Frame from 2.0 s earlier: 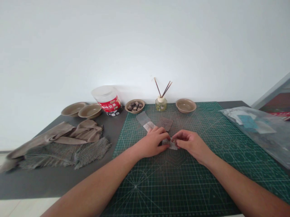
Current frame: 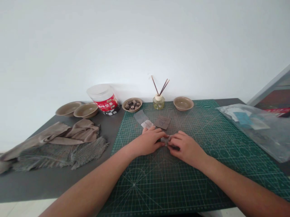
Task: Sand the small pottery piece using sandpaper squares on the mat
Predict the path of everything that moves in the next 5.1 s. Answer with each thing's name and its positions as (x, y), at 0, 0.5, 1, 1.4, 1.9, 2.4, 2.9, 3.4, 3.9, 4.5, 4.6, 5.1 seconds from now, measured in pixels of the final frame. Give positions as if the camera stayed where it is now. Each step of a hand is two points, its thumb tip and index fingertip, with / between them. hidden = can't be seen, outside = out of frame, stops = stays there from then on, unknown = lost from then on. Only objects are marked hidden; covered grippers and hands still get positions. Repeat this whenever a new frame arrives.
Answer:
small brown pottery piece: (169, 143) (171, 140) (170, 139) (170, 139) (173, 141) (170, 142) (169, 140) (171, 141) (174, 141) (171, 139) (175, 137) (176, 141)
right hand: (171, 146)/(172, 148) (174, 143)/(174, 146) (173, 143)/(173, 145) (171, 142)/(171, 144) (173, 144)/(173, 146) stops

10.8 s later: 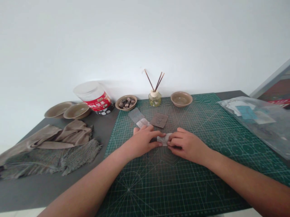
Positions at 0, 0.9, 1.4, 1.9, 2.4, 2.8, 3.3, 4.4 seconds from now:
small brown pottery piece: (169, 143) (171, 139) (168, 137) (167, 138) (168, 141) (172, 140) (168, 141) (168, 140)

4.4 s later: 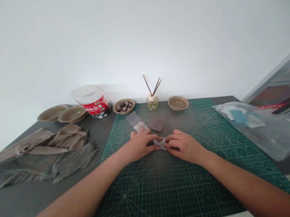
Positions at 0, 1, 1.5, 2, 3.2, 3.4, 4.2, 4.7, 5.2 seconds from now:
small grey sandpaper piece: (160, 143) (162, 144) (163, 144) (163, 144) (162, 144) (164, 134) (168, 134) (165, 140) (165, 134)
small brown pottery piece: (166, 145) (170, 140) (170, 140) (173, 140) (150, 129) (152, 129) (152, 129) (157, 136) (156, 134)
left hand: (159, 148)/(162, 140) (159, 148)/(162, 141) (159, 148)/(162, 140) (159, 148)/(162, 140) (153, 131)/(151, 129) (154, 131)/(152, 129) (154, 132)/(153, 129) (157, 138)/(158, 137) (156, 136)/(157, 136)
right hand: (169, 148)/(170, 150) (170, 146)/(170, 147) (169, 144)/(171, 146) (171, 143)/(172, 145) (162, 151)/(162, 140) (164, 141)/(167, 137) (167, 139)/(168, 138) (161, 141)/(163, 140) (161, 135)/(166, 139)

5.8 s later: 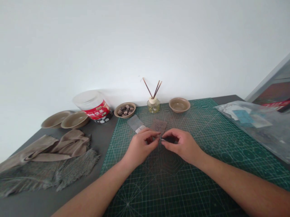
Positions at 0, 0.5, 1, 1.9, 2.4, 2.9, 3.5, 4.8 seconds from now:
small grey sandpaper piece: (167, 140) (169, 139) (168, 141) (168, 143) (172, 139) (163, 136) (159, 137) (158, 139)
small brown pottery piece: (159, 137) (161, 139) (161, 142) (161, 145) (160, 139) (157, 138) (156, 138) (158, 142)
left hand: (159, 139)/(161, 135) (163, 142)/(162, 137) (163, 145)/(162, 140) (164, 149)/(157, 139) (162, 145)/(161, 138) (159, 140)/(158, 137) (159, 139)/(156, 138) (159, 142)/(156, 141)
right hand: (164, 143)/(162, 139) (165, 142)/(161, 139) (164, 145)/(160, 142) (164, 148)/(159, 145) (168, 141)/(162, 138) (164, 144)/(156, 135) stops

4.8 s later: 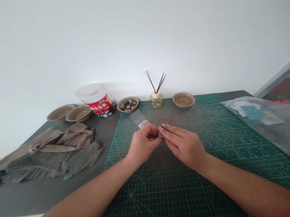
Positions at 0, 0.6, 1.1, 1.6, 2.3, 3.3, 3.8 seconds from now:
small grey sandpaper piece: (162, 133) (162, 132) (164, 130) (163, 129) (164, 131) (172, 137) (170, 148)
small brown pottery piece: (161, 136) (160, 135) (161, 129) (161, 128) (161, 131) (156, 126) (167, 136)
left hand: (162, 137)/(160, 136) (162, 135)/(160, 134) (163, 133)/(160, 132) (162, 133)/(159, 133) (161, 135)/(158, 134) (158, 130)/(155, 126) (166, 140)/(168, 132)
right hand: (168, 138)/(159, 129) (168, 138)/(160, 129) (170, 136)/(161, 124) (169, 135)/(162, 122) (169, 137)/(162, 125) (170, 137)/(164, 134) (172, 135)/(168, 129)

